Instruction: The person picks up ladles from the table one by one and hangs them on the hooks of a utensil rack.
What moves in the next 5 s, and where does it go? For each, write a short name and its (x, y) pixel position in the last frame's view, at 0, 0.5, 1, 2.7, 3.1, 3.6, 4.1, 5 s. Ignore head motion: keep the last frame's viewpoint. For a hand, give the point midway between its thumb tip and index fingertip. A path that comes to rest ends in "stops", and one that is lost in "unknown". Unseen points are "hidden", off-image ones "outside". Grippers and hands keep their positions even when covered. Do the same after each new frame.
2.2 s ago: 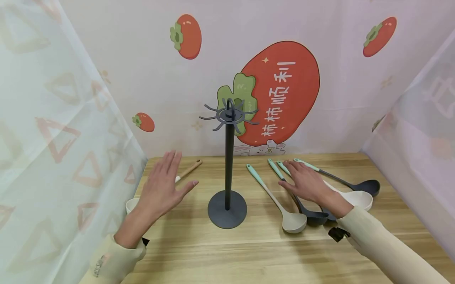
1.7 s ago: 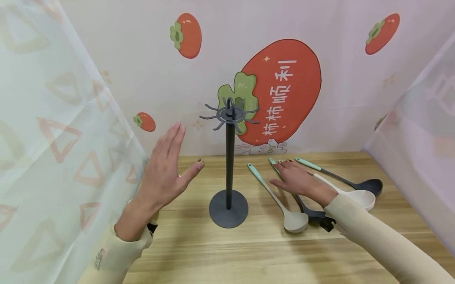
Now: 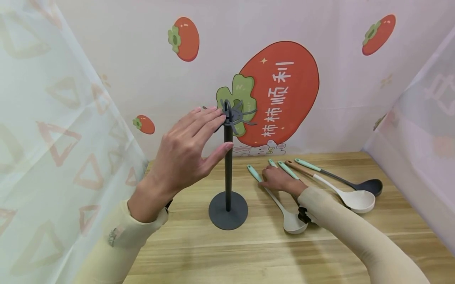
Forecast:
beige ladle with mint handle: (279, 205) (279, 205) (280, 205) (281, 191) (280, 188) (279, 185) (278, 180) (278, 174)
right hand: (260, 185) (258, 185) (259, 182) (263, 164) (265, 161) (265, 157) (267, 153) (268, 152)

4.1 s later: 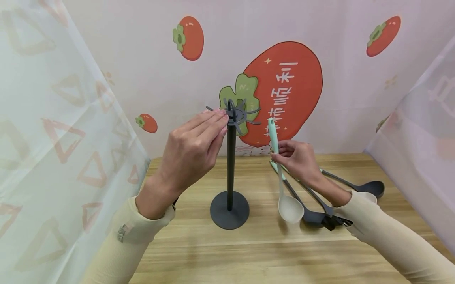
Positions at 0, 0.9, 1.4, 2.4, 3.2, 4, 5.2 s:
beige ladle with mint handle: (281, 180) (282, 175) (281, 176) (274, 180) (263, 177) (251, 173) (245, 171)
left hand: (224, 123) (224, 124) (224, 124) (224, 124) (224, 124) (224, 124) (235, 130)
right hand: (270, 153) (272, 152) (270, 155) (262, 159) (250, 158) (240, 153) (239, 151)

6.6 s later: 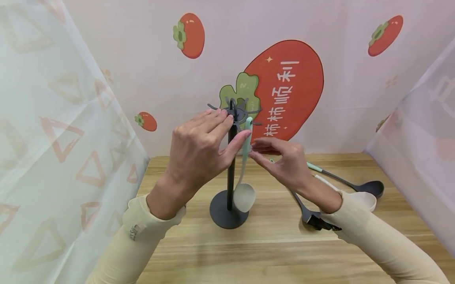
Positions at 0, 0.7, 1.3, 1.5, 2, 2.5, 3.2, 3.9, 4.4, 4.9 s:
right hand: (249, 151) (266, 138) (273, 138) (273, 138) (275, 143) (277, 152) (278, 171) (275, 175) stops

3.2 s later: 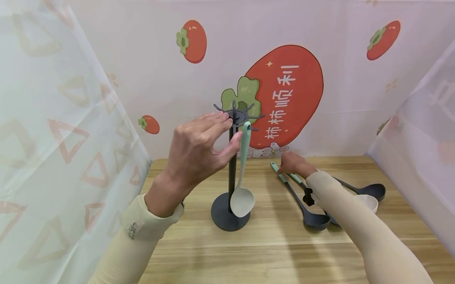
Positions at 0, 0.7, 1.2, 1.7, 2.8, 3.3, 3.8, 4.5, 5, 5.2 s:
dark gray ladle with mint handle: (299, 202) (299, 202) (297, 202) (296, 201) (301, 207) (309, 210) (327, 214) hidden hidden hidden
right hand: (279, 173) (276, 177) (277, 177) (276, 176) (278, 175) (277, 172) (280, 172) (282, 167) (283, 161) (280, 159)

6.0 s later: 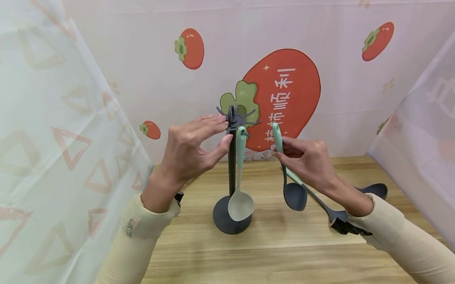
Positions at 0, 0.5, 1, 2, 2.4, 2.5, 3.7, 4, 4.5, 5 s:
dark gray ladle with mint handle: (284, 173) (279, 167) (274, 166) (259, 166) (252, 165) (251, 165) (244, 167) (245, 167) (243, 169) (244, 171)
right hand: (273, 150) (267, 144) (260, 144) (245, 144) (242, 144) (241, 144) (238, 146) (239, 147) (243, 147) (259, 144)

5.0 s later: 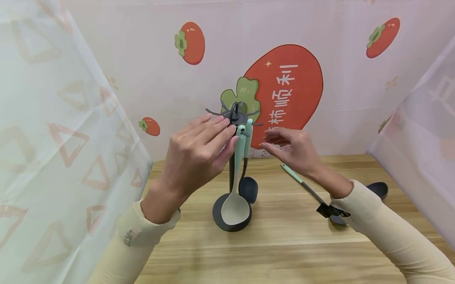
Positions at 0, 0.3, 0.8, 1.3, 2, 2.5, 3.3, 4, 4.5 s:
right hand: (261, 143) (272, 138) (287, 135) (291, 142) (295, 155) (291, 167) (290, 174) stops

